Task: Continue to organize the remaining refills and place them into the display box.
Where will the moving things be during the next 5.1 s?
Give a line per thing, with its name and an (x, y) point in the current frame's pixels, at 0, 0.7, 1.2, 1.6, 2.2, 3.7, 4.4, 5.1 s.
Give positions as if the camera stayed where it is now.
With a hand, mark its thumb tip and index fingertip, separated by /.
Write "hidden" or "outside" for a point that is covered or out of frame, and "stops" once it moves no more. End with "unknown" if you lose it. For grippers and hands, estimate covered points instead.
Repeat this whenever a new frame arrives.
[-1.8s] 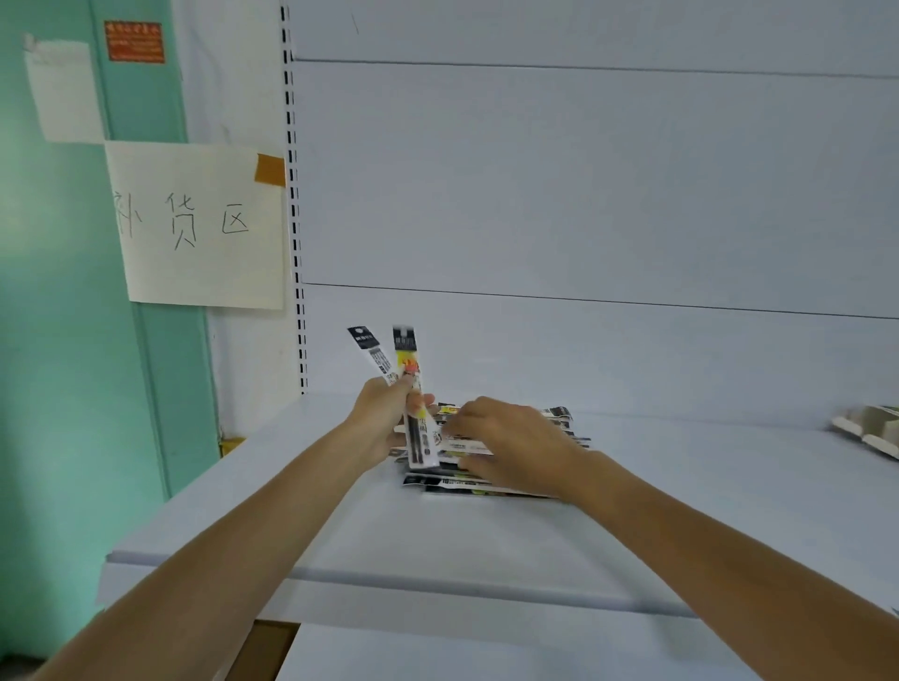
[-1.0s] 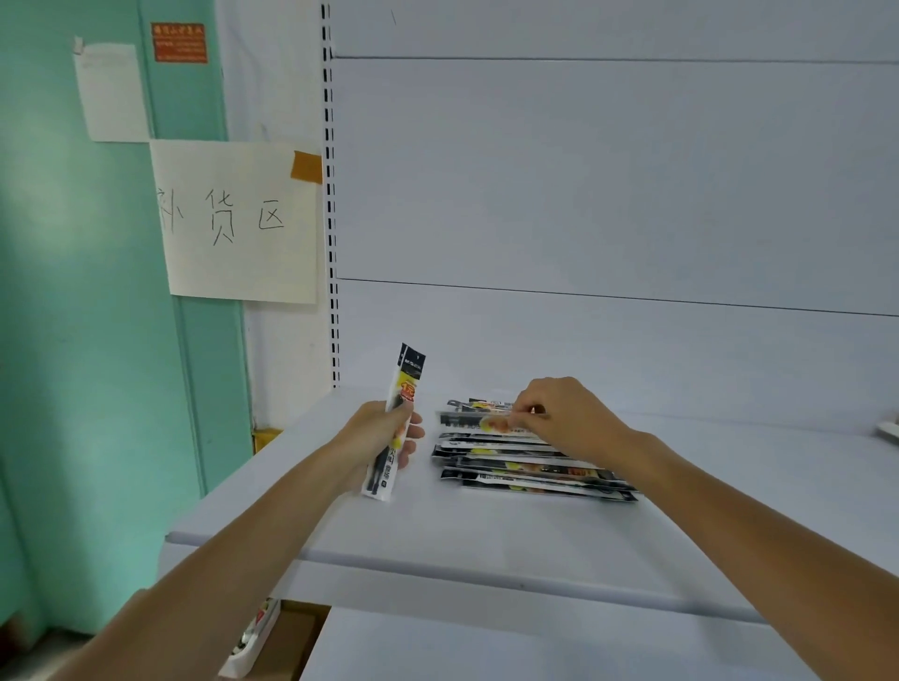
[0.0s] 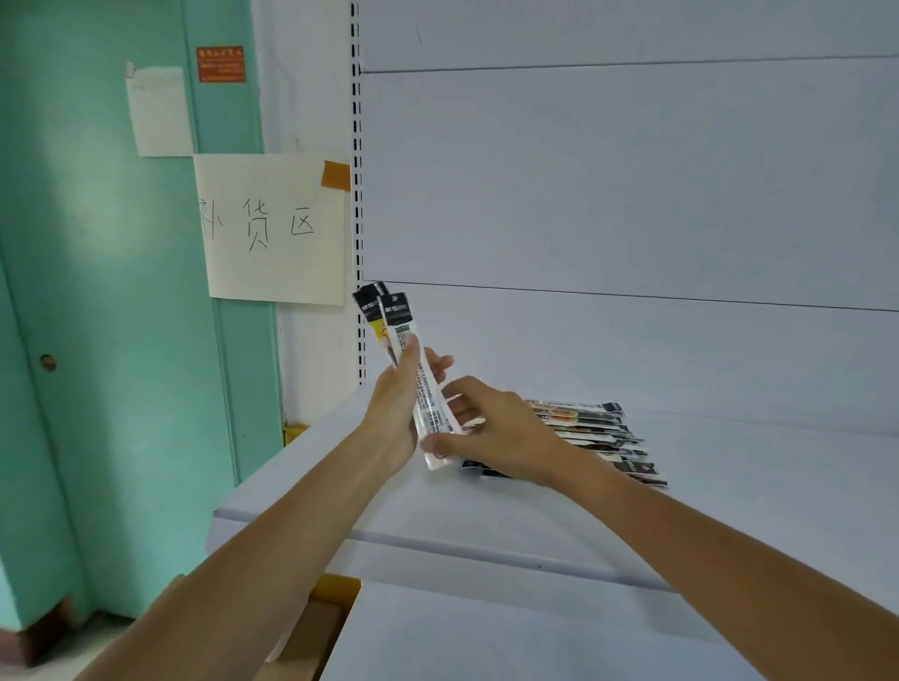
bunch of packaged pen refills: (417, 379) (565, 420) (763, 448) outside outside outside outside hidden
left hand: (418, 333)/(442, 357) (529, 433)/(528, 398) (766, 450)/(740, 422) outside outside outside outside outside
right hand: (423, 437)/(434, 399) (605, 426)/(601, 421) (831, 411)/(846, 452) outside outside outside outside outside

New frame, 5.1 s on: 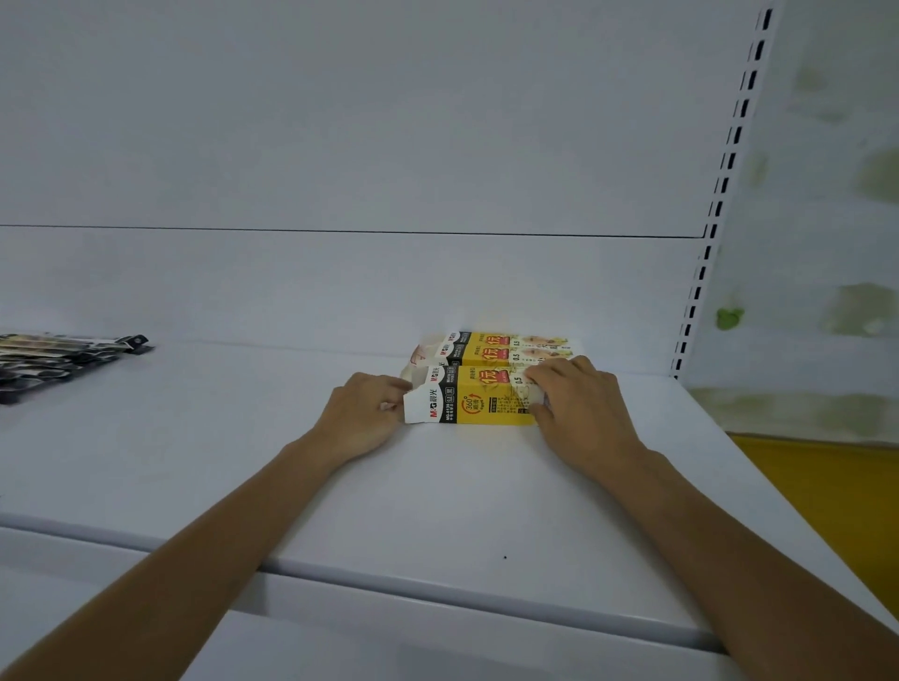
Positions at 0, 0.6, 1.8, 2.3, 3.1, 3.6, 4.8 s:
yellow refill display box: (480, 395) (474, 398) (485, 409) (484, 411) (525, 407) stops
left hand: (393, 403)/(415, 409) (401, 381)/(421, 379) (414, 426)/(437, 386) (439, 425)/(436, 389) (114, 428)/(128, 406) outside outside
right hand: (528, 393)/(520, 363) (523, 394)/(510, 366) (523, 399)/(506, 378) (505, 401)/(489, 366) (275, 354)/(276, 294) outside (5, 340)/(36, 327)

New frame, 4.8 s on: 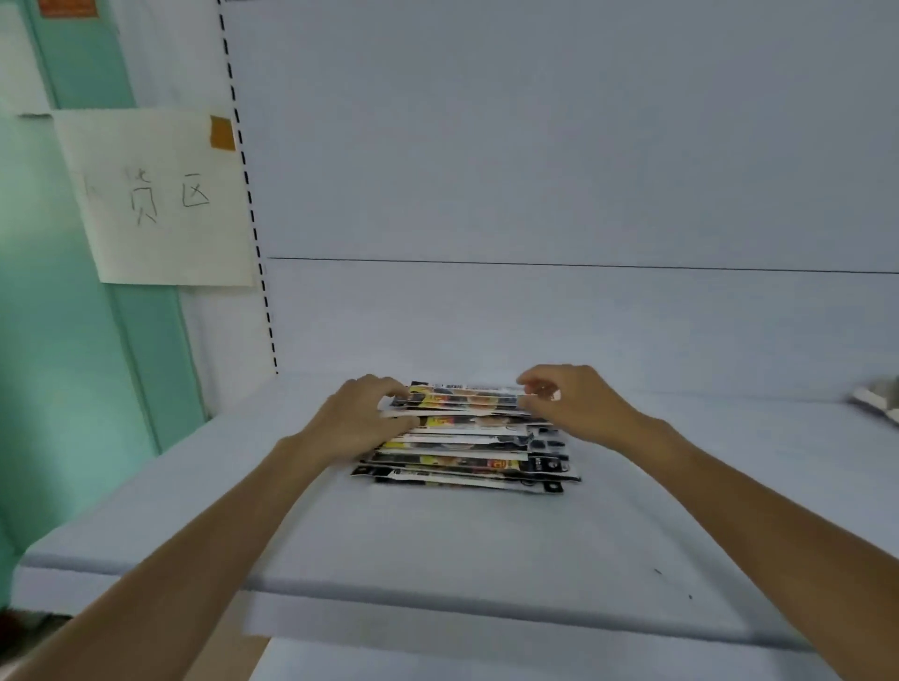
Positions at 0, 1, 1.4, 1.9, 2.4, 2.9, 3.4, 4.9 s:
bunch of packaged pen refills: hidden (467, 414) (492, 399) (503, 359) (442, 378) (518, 408) outside outside
left hand: (419, 416)/(415, 396) (411, 416)/(406, 411) (361, 367)/(365, 369) (393, 390)/(391, 356) (427, 380)/(427, 365) (514, 409)/(511, 388) (893, 466)/(866, 462) outside
right hand: (514, 401)/(513, 383) (504, 417)/(499, 409) (514, 411)/(517, 396) (532, 383)/(528, 392) (463, 343)/(457, 337) (551, 375)/(545, 382) outside outside

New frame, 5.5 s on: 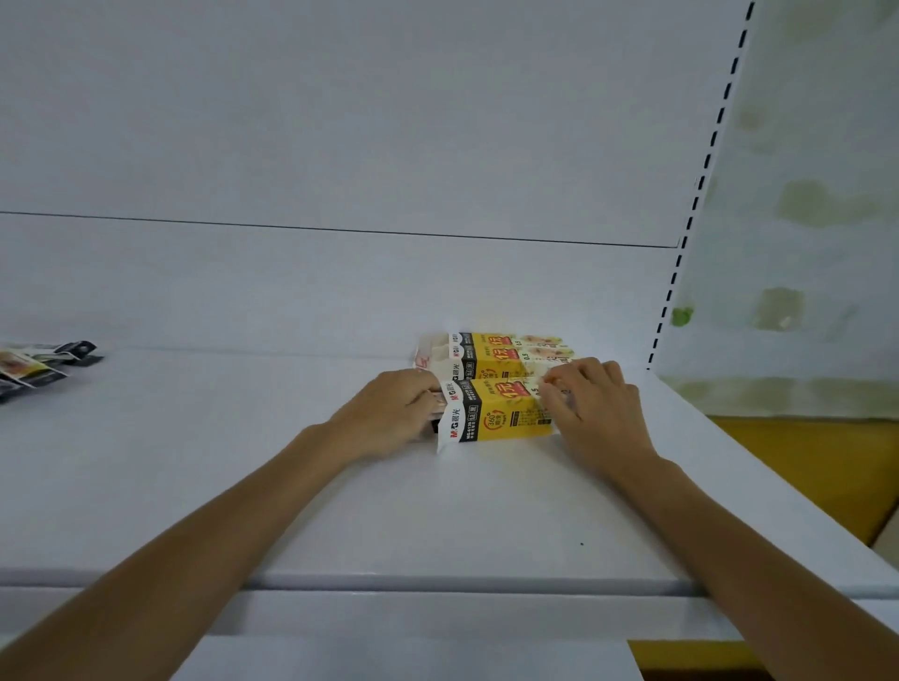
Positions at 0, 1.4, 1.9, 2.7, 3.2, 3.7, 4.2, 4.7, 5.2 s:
yellow refill display box: (503, 410) (498, 404) (498, 405) (530, 427) stops
left hand: (434, 386)/(437, 402) (429, 386)/(444, 381) (445, 400)/(437, 380) outside unknown
right hand: (543, 386)/(543, 383) (546, 379)/(543, 378) (525, 405)/(532, 370) (156, 321)/(162, 240) outside outside outside outside outside

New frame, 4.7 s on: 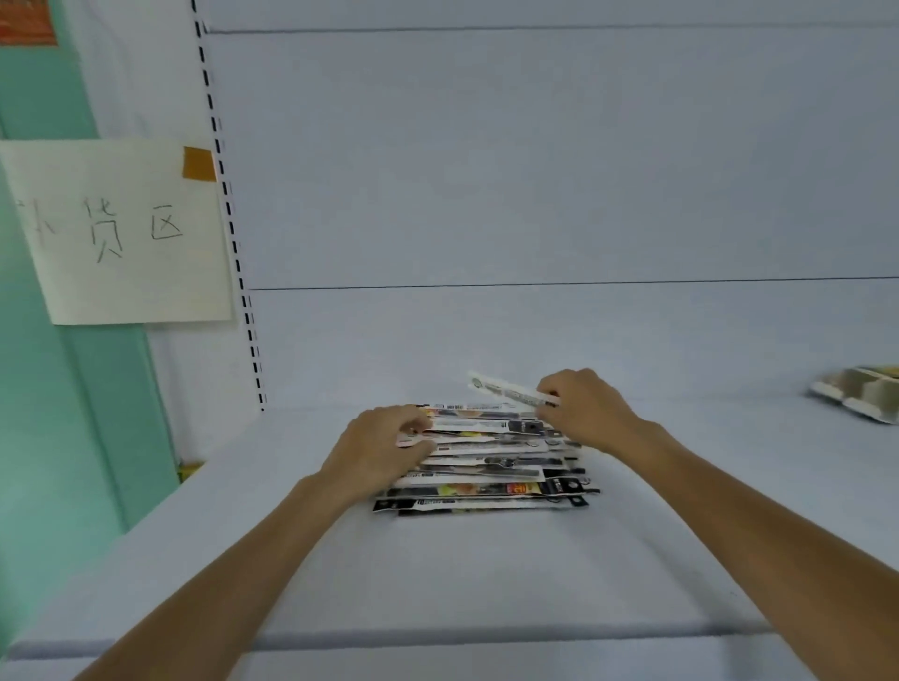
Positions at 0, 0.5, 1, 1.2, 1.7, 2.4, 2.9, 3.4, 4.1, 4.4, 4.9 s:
bunch of packaged pen refills: (517, 392) (402, 382) (435, 383) (450, 385) (437, 377) (386, 340) (388, 383) (398, 389) (613, 403) outside outside
left hand: (436, 439)/(435, 423) (369, 403)/(380, 419) (421, 390)/(423, 391) (429, 387)/(429, 405) (432, 372)/(437, 390) (391, 379)/(391, 381) (381, 384)/(368, 332) (376, 395)/(359, 406) (602, 409)/(570, 417) outside/(839, 430) outside
right hand: (541, 405)/(541, 409) (496, 377)/(487, 345) (462, 373)/(455, 371) (471, 379)/(463, 355) (462, 353)/(472, 295) (356, 357)/(374, 350) (383, 395)/(386, 384) (423, 335)/(425, 358) (699, 358)/(692, 340) outside outside

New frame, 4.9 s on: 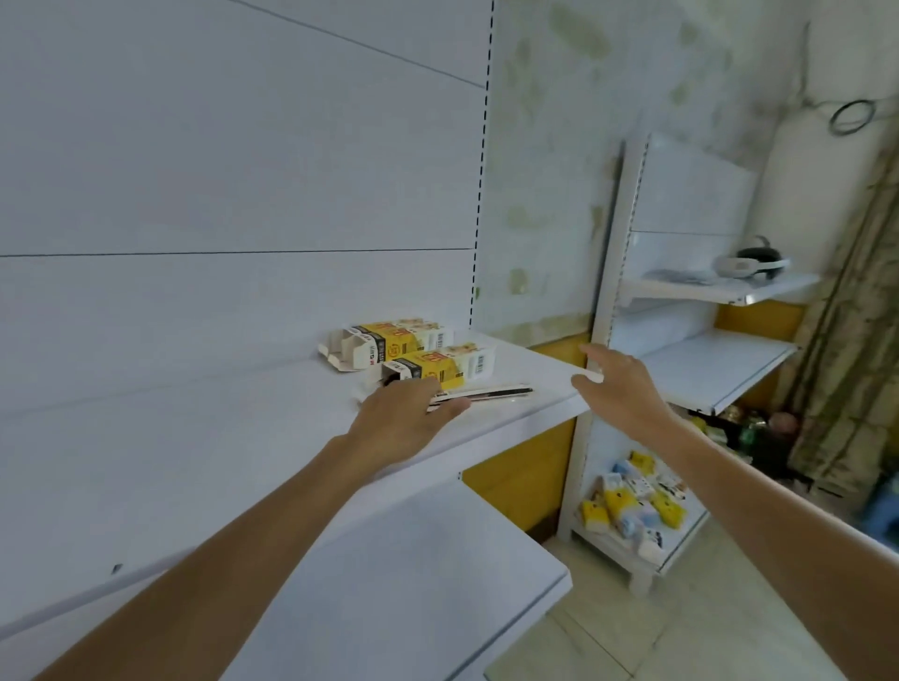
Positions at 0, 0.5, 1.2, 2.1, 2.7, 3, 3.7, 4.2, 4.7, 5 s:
bunch of packaged pen refills: (471, 396) (409, 318) (336, 385) (384, 372) (379, 383) hidden hidden hidden hidden hidden
left hand: (469, 391)/(432, 410) (380, 308)/(377, 338) (294, 380)/(295, 409) (385, 365)/(383, 385) (371, 376)/(373, 379) (386, 369)/(387, 364) (424, 401)/(430, 387) (383, 387)/(367, 384) outside unknown
right hand: (576, 372)/(580, 337) (516, 324)/(515, 305) (449, 341)/(461, 357) (450, 341)/(454, 355) (451, 340)/(456, 355) (452, 340)/(459, 356) (462, 336)/(454, 343) (449, 337)/(434, 322) (69, 525)/outside outside

